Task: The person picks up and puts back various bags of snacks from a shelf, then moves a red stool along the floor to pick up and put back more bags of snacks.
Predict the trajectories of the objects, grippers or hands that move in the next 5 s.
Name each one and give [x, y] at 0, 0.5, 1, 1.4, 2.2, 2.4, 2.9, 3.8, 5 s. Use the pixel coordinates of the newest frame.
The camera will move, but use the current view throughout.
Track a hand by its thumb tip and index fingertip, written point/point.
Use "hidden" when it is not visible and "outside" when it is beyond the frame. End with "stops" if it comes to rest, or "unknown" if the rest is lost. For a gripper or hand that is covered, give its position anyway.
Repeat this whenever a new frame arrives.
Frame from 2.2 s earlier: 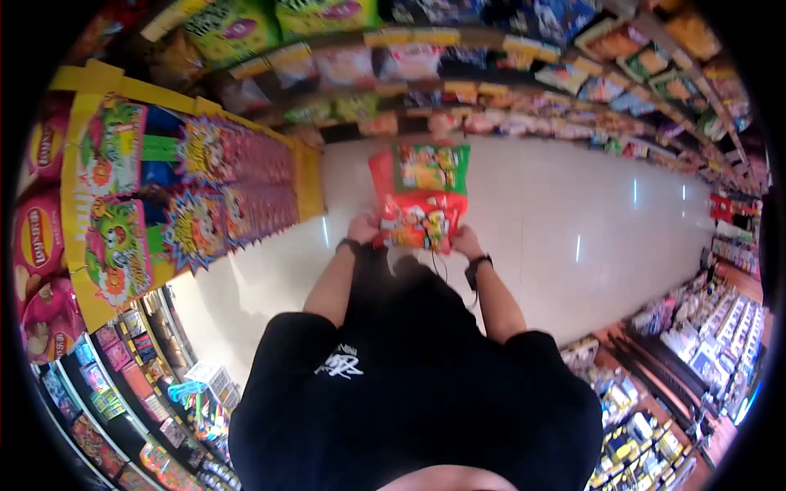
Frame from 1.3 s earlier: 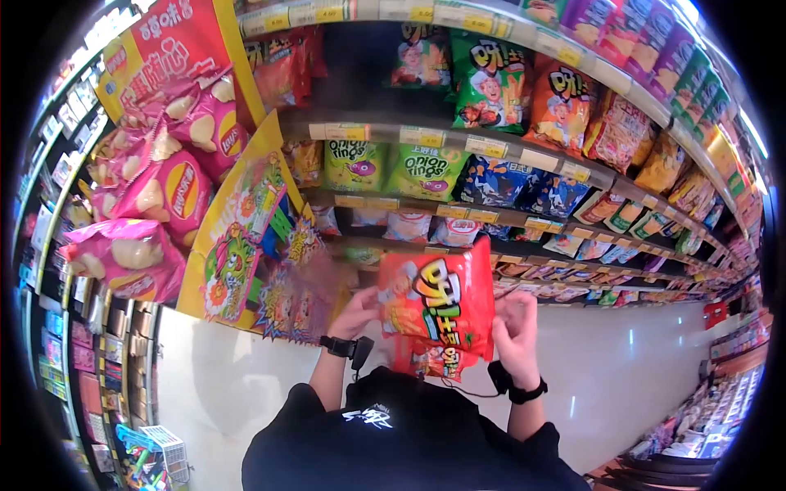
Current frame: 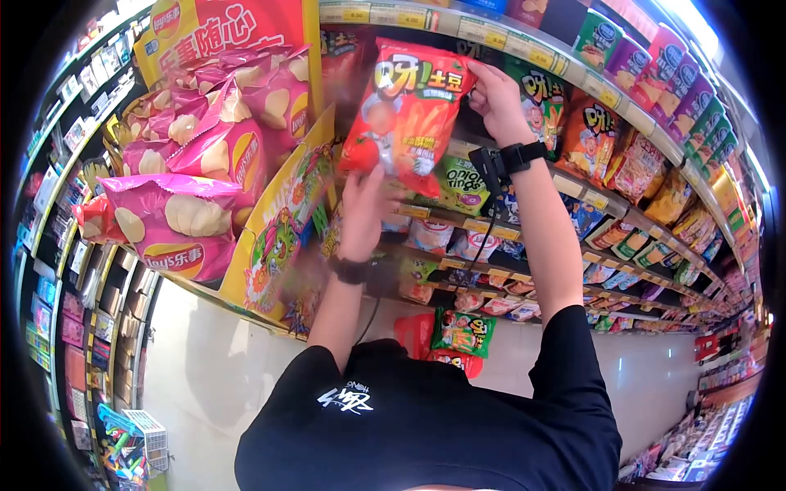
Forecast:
red potato snack bag: [409, 113] [412, 74] [411, 63] [414, 61] hidden hidden hidden [498, 92] hidden
red potato snack bag: [456, 363] [456, 363] [456, 363] [456, 363] [456, 363] [456, 363] [456, 364] [451, 308] [404, 70]
left hand: [377, 170]/[377, 164] [398, 107]/[394, 104] [411, 72]/[407, 70] [400, 63]/[408, 65] [415, 309]/[416, 310] [406, 343]/[404, 343] [432, 366]/[425, 358] [397, 327]/[389, 304] [394, 99]/[394, 95]
right hand: [472, 66]/[476, 72] [465, 42]/[464, 47] [455, 35]/[453, 26] [462, 39]/[461, 33] [444, 318]/[441, 320] [444, 371]/[443, 374] [465, 383]/[470, 388] [506, 324]/[509, 320] [438, 45]/[455, 34]

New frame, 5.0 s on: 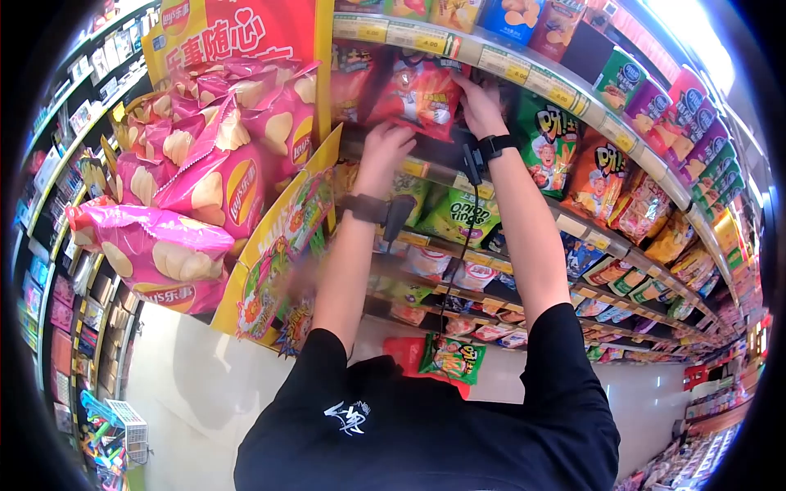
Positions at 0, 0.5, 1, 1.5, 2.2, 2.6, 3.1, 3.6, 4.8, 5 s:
pair of green potato snack bags: [452, 358] [452, 358] [452, 358] [452, 358] [452, 358] [452, 358] [452, 359] [460, 364] [497, 222] [513, 170]
left hand: [405, 128]/[404, 122] [390, 125]/[383, 116] [403, 116]/[405, 110] [401, 115]/[401, 110] [404, 319]/[407, 320] [410, 352]/[408, 357] [442, 348]/[434, 339] [447, 353]/[444, 351] [421, 262]/[429, 245] [436, 211]/[449, 206]
right hand: [456, 72]/[474, 60] [443, 76]/[448, 73] [448, 55]/[456, 49] [468, 55]/[468, 53] [498, 319]/[495, 315] [489, 385]/[486, 386] [477, 372]/[475, 373] [484, 378]/[482, 378] [534, 330]/[544, 258] [541, 258]/[556, 199]

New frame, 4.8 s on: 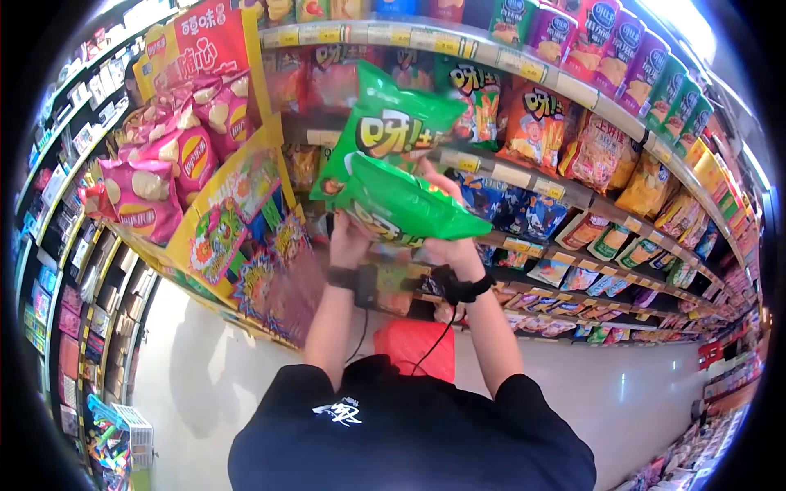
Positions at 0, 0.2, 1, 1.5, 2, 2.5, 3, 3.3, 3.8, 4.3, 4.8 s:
pair of green potato snack bags: [393, 160] [401, 113] [429, 82] [439, 81] [402, 119] [401, 90] stops
left hand: [341, 210]/[350, 197] [350, 165]/[364, 160] [377, 100]/[385, 95] [385, 99]/[394, 114] [349, 148]/[350, 144] [373, 110]/[363, 104] [377, 116]/[367, 99] [365, 122]/[361, 108] [365, 122]/[361, 109] [384, 90]/[372, 73] [385, 90]/[370, 75]
right hand: [422, 243]/[429, 176] [413, 170]/[425, 119] [444, 78]/[439, 68] [462, 74]/[467, 61] [434, 92]/[435, 90] [428, 42]/[432, 40] [434, 50]/[447, 44] [433, 59]/[447, 53] [434, 58]/[448, 56] [410, 72]/[441, 69] [412, 87]/[454, 75]

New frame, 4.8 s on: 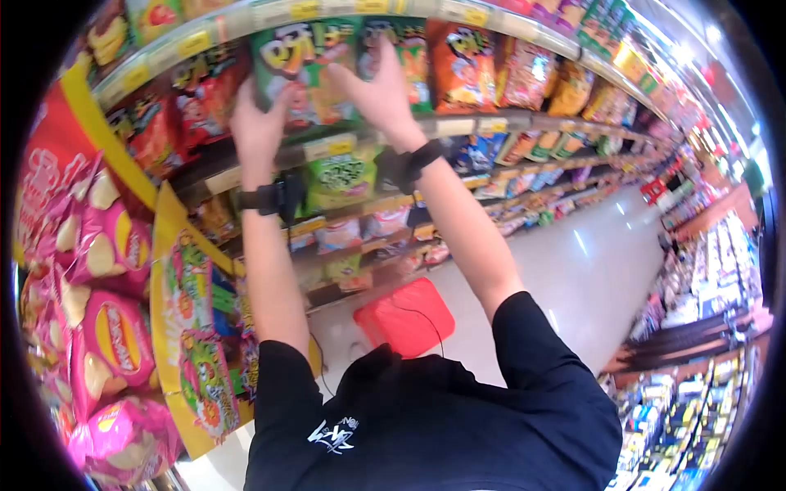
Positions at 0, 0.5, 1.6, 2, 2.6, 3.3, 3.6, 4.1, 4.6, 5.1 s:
left hand: [294, 87]/[261, 75] [354, 287]/[349, 282] [376, 389]/[371, 390] [357, 379]/[356, 380] [342, 420]/[344, 421] [337, 401]/[339, 402] [343, 406]/[344, 407] [347, 395]/[349, 395] [337, 453]/[339, 452] [361, 376]/[362, 379]
right hand: [335, 71]/[378, 39] [555, 268]/[554, 263] [624, 335]/[622, 334] [614, 354]/[613, 354] [609, 352]/[607, 350] [572, 342]/[568, 343] [566, 330]/[563, 330] [483, 326]/[482, 325] [403, 319]/[402, 320] [518, 331]/[514, 332]

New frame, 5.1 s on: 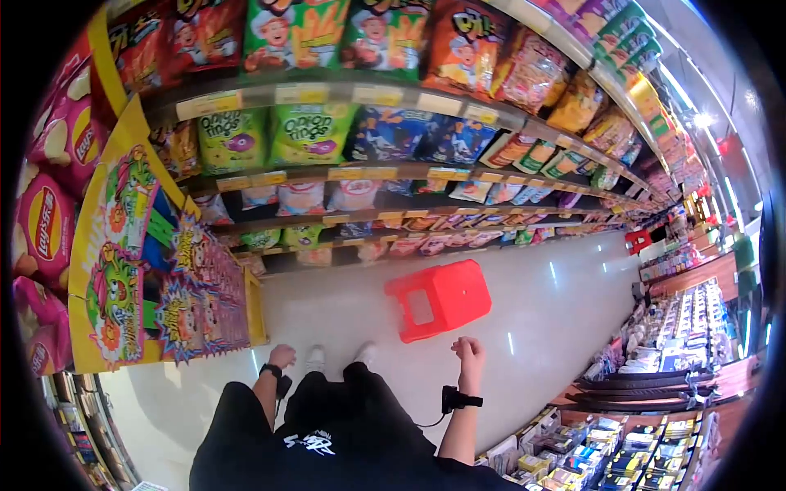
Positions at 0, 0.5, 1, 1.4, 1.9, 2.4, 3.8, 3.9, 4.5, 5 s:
blue snack bag: [457, 141] [457, 141] [457, 141] [457, 141] [457, 141] [454, 144] [462, 185] [463, 195] [449, 234] [436, 279]
left hand: [294, 352]/[294, 355] [333, 279]/[333, 276] [380, 218]/[381, 216] [418, 223]/[419, 221] [449, 224]/[447, 224] [449, 254]/[447, 251] [447, 208]/[454, 208] [450, 211]/[457, 208] [444, 258]/[434, 243] [441, 301]/[424, 282]
right hand: [464, 338]/[460, 338] [482, 279]/[479, 278] [499, 150]/[504, 146] [506, 131]/[512, 123] [496, 124]/[498, 118] [495, 126]/[491, 116] [521, 210]/[525, 212] [526, 210]/[530, 212] [517, 233]/[516, 230] [502, 267]/[500, 261]

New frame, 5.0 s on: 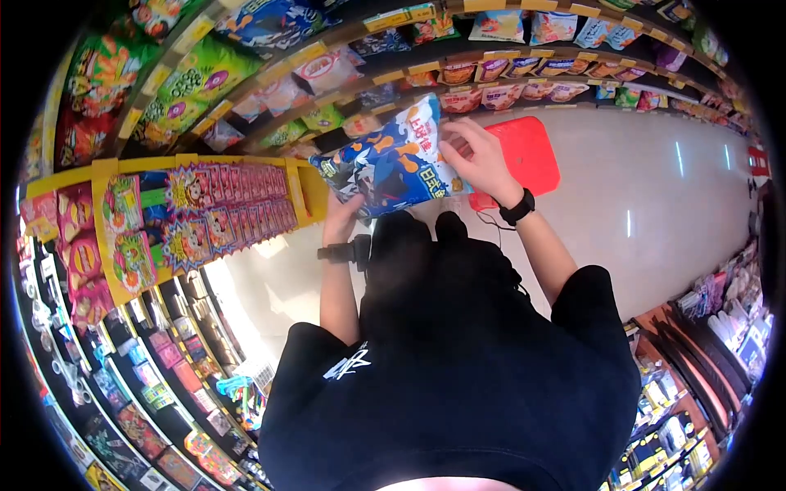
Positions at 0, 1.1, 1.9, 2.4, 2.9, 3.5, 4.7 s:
blue snack bag: [387, 160] [428, 249] [522, 163] [519, 146] [522, 149] [522, 149] hidden
left hand: [362, 196]/[351, 170] [386, 275]/[381, 252] [509, 166]/[500, 158] [482, 171]/[483, 172] [401, 267]/[402, 269] [459, 273]/[458, 274] unknown
right hand: [448, 144]/[449, 133] [477, 246]/[481, 226] [558, 162]/[560, 155] [536, 166]/[535, 163] [443, 201]/[441, 199] [487, 231]/[482, 225] unknown

